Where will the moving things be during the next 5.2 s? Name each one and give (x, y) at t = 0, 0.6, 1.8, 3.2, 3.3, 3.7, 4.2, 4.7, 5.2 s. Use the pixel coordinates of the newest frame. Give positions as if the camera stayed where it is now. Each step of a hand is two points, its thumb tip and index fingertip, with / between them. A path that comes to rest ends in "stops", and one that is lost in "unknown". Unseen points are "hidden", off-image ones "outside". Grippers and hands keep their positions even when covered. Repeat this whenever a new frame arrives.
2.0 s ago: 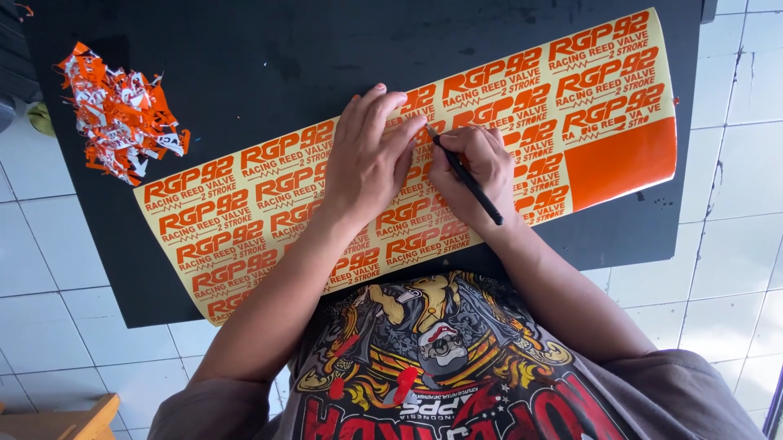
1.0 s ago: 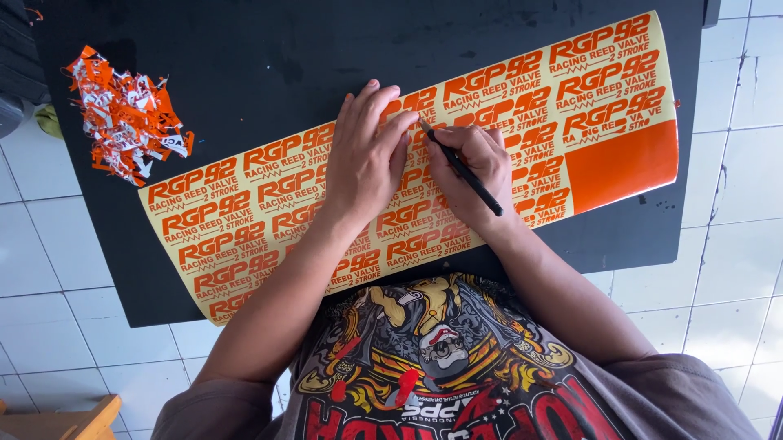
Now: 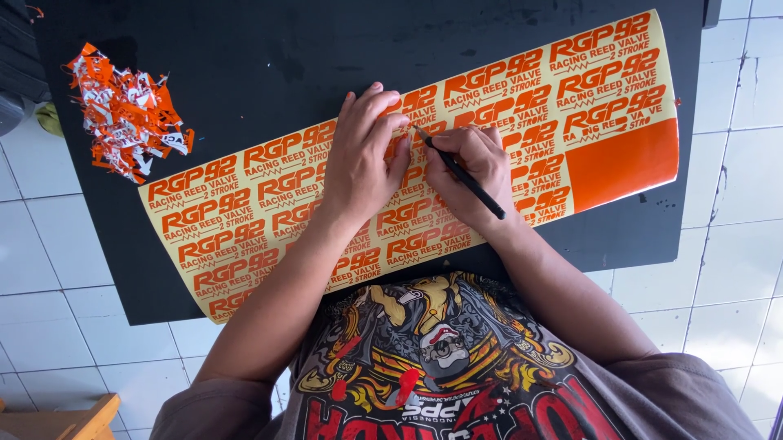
left hand: (408, 139)/(406, 125) (408, 138)/(405, 130) (409, 133)/(409, 115) (408, 130)/(408, 130) (401, 127)/(403, 132) (408, 133)/(410, 116) (405, 132)/(417, 111) (407, 130)/(410, 116) (409, 131)/(410, 127)

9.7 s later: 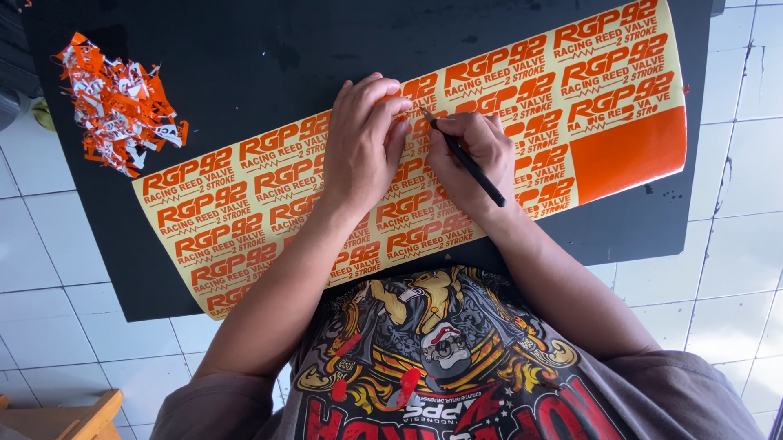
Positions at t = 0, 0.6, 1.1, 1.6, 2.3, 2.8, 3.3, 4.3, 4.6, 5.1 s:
black craft knife: (466, 161) (470, 165) (474, 161) (457, 148) (464, 146) (458, 159) (456, 156) (440, 148) (453, 145) (441, 157)
left hand: (400, 119)/(406, 108) (408, 124)/(411, 108) (409, 124)/(411, 114) (409, 118)/(404, 96) (403, 116)/(399, 84) (388, 121)/(392, 106) (392, 123)/(400, 108) (382, 114)/(385, 98) (381, 108)/(380, 112) (374, 125)/(369, 115)
right hand: (434, 130)/(441, 133) (436, 138)/(444, 137) (436, 138)/(442, 137) (431, 126)/(434, 115) (436, 127)/(437, 112) (427, 141)/(428, 132) (424, 140)/(424, 132) (414, 129)/(418, 121) (419, 132)/(420, 123) (412, 141)/(413, 137)

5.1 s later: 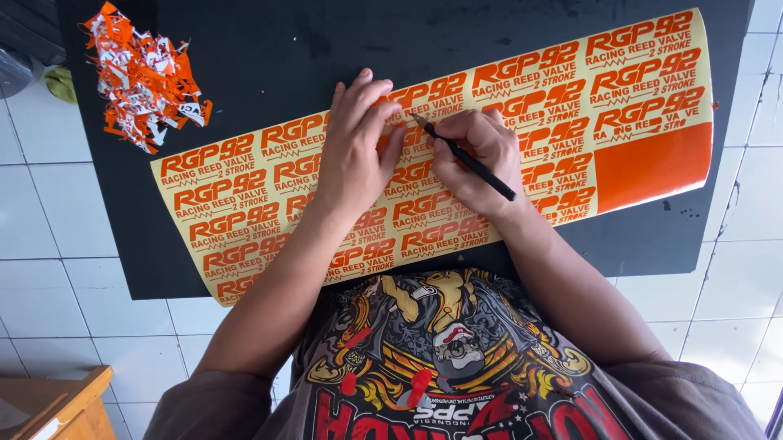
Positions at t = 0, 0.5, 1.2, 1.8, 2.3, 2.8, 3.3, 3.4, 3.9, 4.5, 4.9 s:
black craft knife: (467, 159) (473, 158) (461, 155) (492, 132) (434, 157) (437, 152) (434, 167) (433, 166) (433, 163) (433, 165) (439, 163)
left hand: (401, 124)/(397, 113) (404, 122)/(399, 121) (398, 118)/(400, 106) (366, 103)/(367, 101) (368, 120)/(364, 107) (371, 120)/(367, 111) (352, 134)/(357, 120) (354, 138)/(361, 127) (363, 140)/(371, 126) (366, 135)/(367, 127) (352, 128)/(355, 130)
right hand: (439, 141)/(441, 138) (438, 141)/(439, 141) (433, 139)/(436, 133) (459, 111)/(461, 102) (407, 140)/(405, 132) (405, 140)/(403, 129) (402, 153)/(404, 150) stops

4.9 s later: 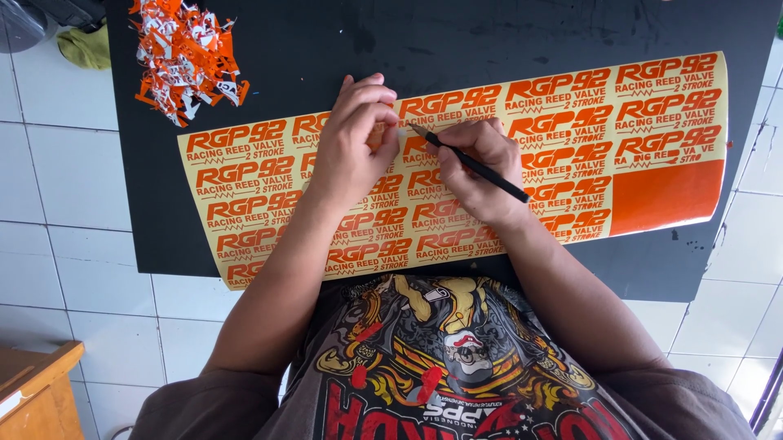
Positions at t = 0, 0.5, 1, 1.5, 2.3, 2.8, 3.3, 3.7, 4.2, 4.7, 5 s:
black craft knife: (475, 166) (462, 166) (469, 173) (479, 164) (477, 165) (479, 165) (478, 163) (537, 150) (578, 208) (491, 196) (473, 200)
left hand: (388, 123)/(393, 126) (397, 134)/(403, 127) (389, 132)/(388, 129) (339, 85)/(346, 75) (186, 59)/(193, 56) (177, 52)/(163, 55) (181, 45)/(165, 37) (147, 43)/(136, 26) (439, 162)/(437, 159) (421, 149)/(420, 130) (420, 152)/(416, 135)
right hand: (438, 149)/(444, 145) (429, 153)/(431, 144) (435, 156)/(437, 154) (446, 147)/(447, 142) (444, 148)/(445, 138) (446, 146)/(447, 137) (444, 144)/(446, 135) (505, 122)/(513, 138) (536, 178)/(550, 163) (460, 170)/(471, 161) (444, 176)/(449, 172)

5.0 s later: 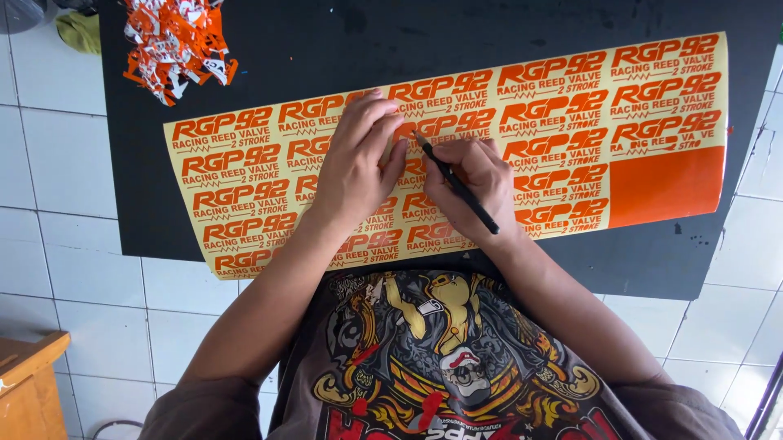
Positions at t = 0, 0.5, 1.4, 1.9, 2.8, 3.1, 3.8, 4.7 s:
black craft knife: (459, 186) (462, 177) (484, 172) (459, 190) (454, 192) (453, 191) (541, 192) (559, 225)
yellow sheet of orange RGP92 stickers: (440, 169) (438, 167) (439, 167) (447, 158) (449, 156) stops
left hand: (407, 138)/(403, 121) (407, 138)/(407, 124) (397, 132)/(397, 132) (398, 142)/(397, 130) (397, 144)/(391, 136) (397, 143)/(396, 136) (384, 124)/(380, 122) (412, 167)/(413, 151)
right hand: (430, 161)/(435, 157) (429, 157)/(433, 145) (435, 156)/(437, 144) (424, 164)/(429, 151) (417, 167)/(422, 159) (415, 166)/(421, 156) (508, 160)/(523, 150) (529, 184)/(543, 175)

